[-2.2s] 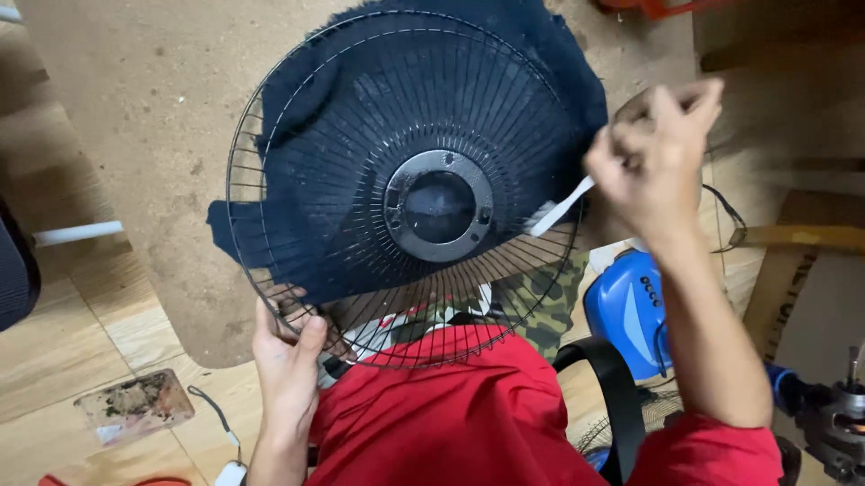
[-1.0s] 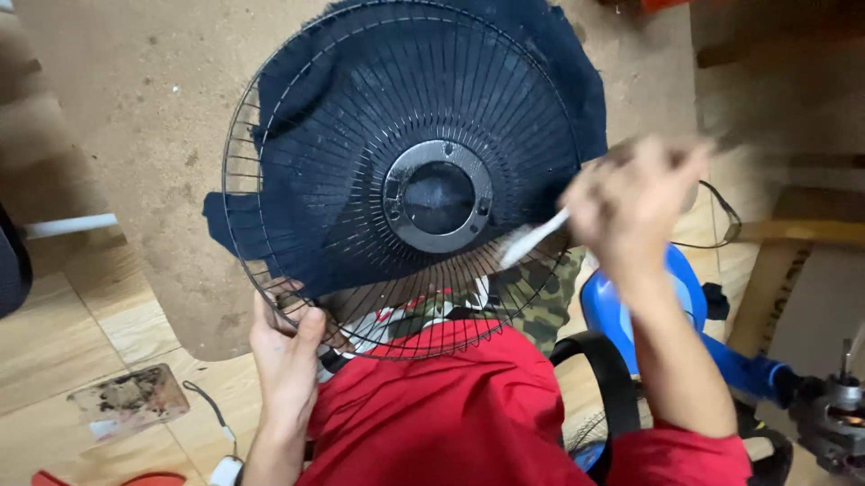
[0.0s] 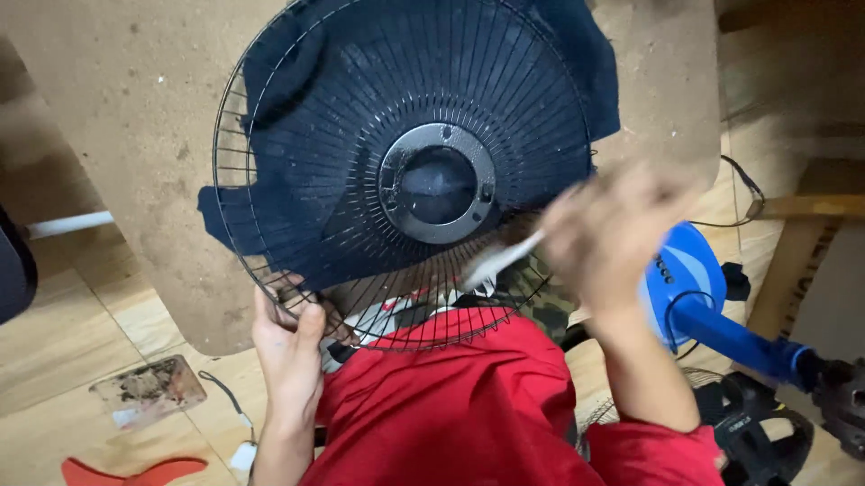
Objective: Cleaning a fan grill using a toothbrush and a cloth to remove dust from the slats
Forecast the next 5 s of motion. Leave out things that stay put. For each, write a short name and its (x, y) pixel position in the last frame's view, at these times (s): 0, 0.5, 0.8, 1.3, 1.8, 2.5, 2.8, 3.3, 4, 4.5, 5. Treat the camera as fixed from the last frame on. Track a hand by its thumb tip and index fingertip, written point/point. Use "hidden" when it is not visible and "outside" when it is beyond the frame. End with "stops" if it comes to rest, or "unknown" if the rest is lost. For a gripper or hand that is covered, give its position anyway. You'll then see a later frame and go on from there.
white toothbrush: (514, 254) (523, 281) (545, 266) (521, 284) (511, 233) (514, 170) (537, 109) (538, 78) (553, 89) (583, 167) (587, 175)
right hand: (558, 225)/(548, 233) (588, 220)/(593, 244) (599, 226)/(595, 241) (586, 216)/(604, 229) (596, 155)/(598, 161) (608, 77)/(618, 91) (592, 61)/(606, 76) (592, 35)/(606, 41) (608, 49)/(621, 70) (634, 121)/(637, 145) (629, 139)/(638, 168)

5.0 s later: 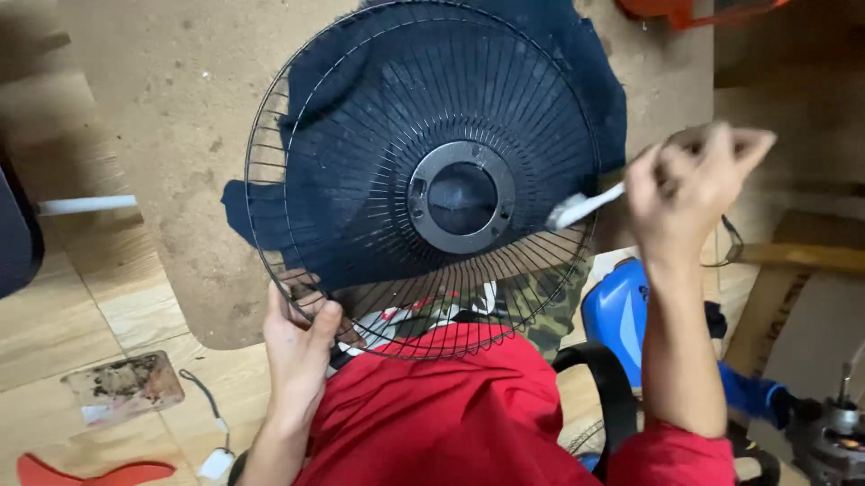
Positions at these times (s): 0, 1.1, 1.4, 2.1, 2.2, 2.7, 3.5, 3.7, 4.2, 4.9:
white toothbrush: (596, 201) outside outside outside (767, 92) (614, 189) (614, 165) (604, 170) (581, 212) (530, 270)
right hand: (637, 172)/(644, 198) outside unknown

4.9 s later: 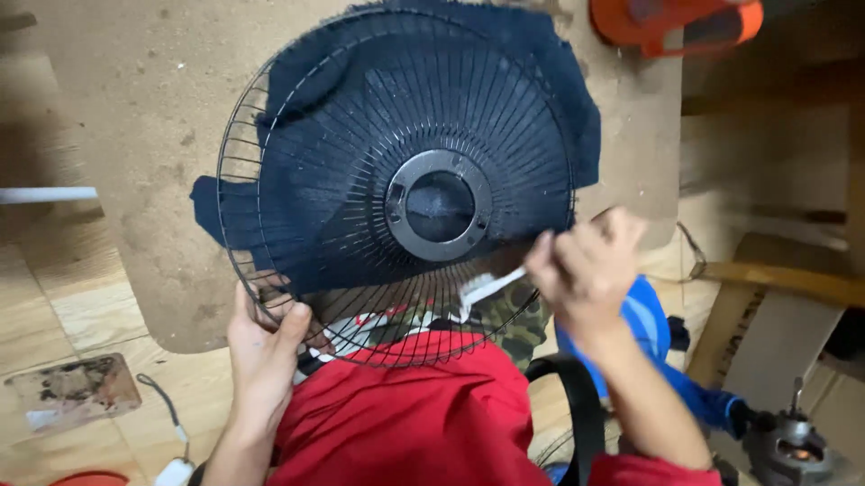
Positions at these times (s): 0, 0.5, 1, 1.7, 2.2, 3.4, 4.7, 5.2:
white toothbrush: (501, 282) (520, 245) (513, 206) (523, 214) (552, 212) (551, 252) (471, 275) hidden
right hand: (585, 210)/(589, 244) (577, 153)/(586, 182) (519, 125)/(556, 141) (547, 134)/(559, 158) (591, 153)/(608, 190) (609, 196)/(614, 233) (620, 149)/(628, 173) unknown

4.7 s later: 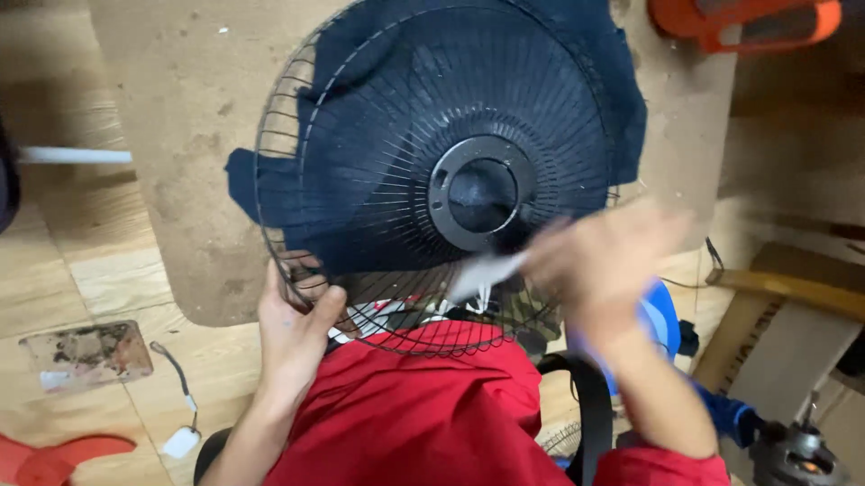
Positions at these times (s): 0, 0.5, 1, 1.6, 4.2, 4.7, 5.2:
white toothbrush: (497, 270) hidden hidden (427, 231) (412, 237) (444, 230) (550, 252)
left hand: (340, 289)/(311, 263) (338, 282)/(314, 265) (353, 282)/(326, 263) (361, 282)/(329, 261) (364, 294)/(332, 270) (362, 289)/(329, 265) (357, 288)/(327, 266)

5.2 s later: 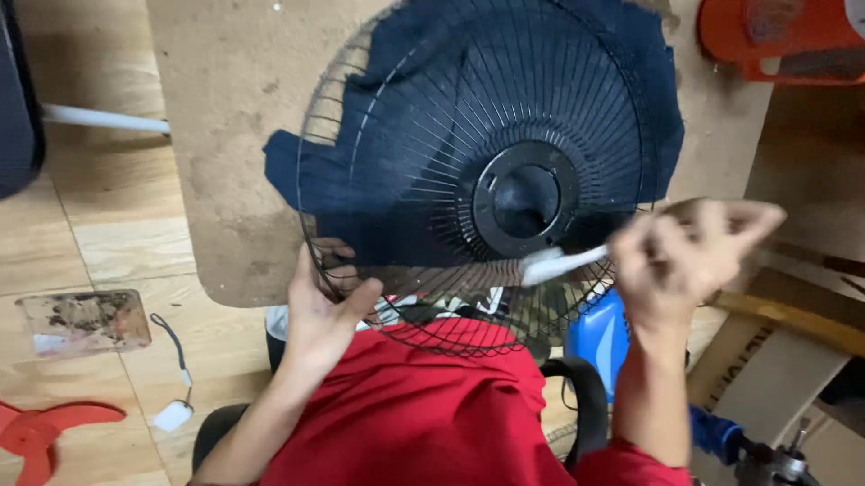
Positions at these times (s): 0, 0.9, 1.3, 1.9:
white toothbrush: (574, 261) (466, 276) (495, 150) (481, 100)
right hand: (627, 239)/(624, 257) (558, 185)/(573, 215) (547, 105)/(560, 125) (539, 40)/(563, 70)

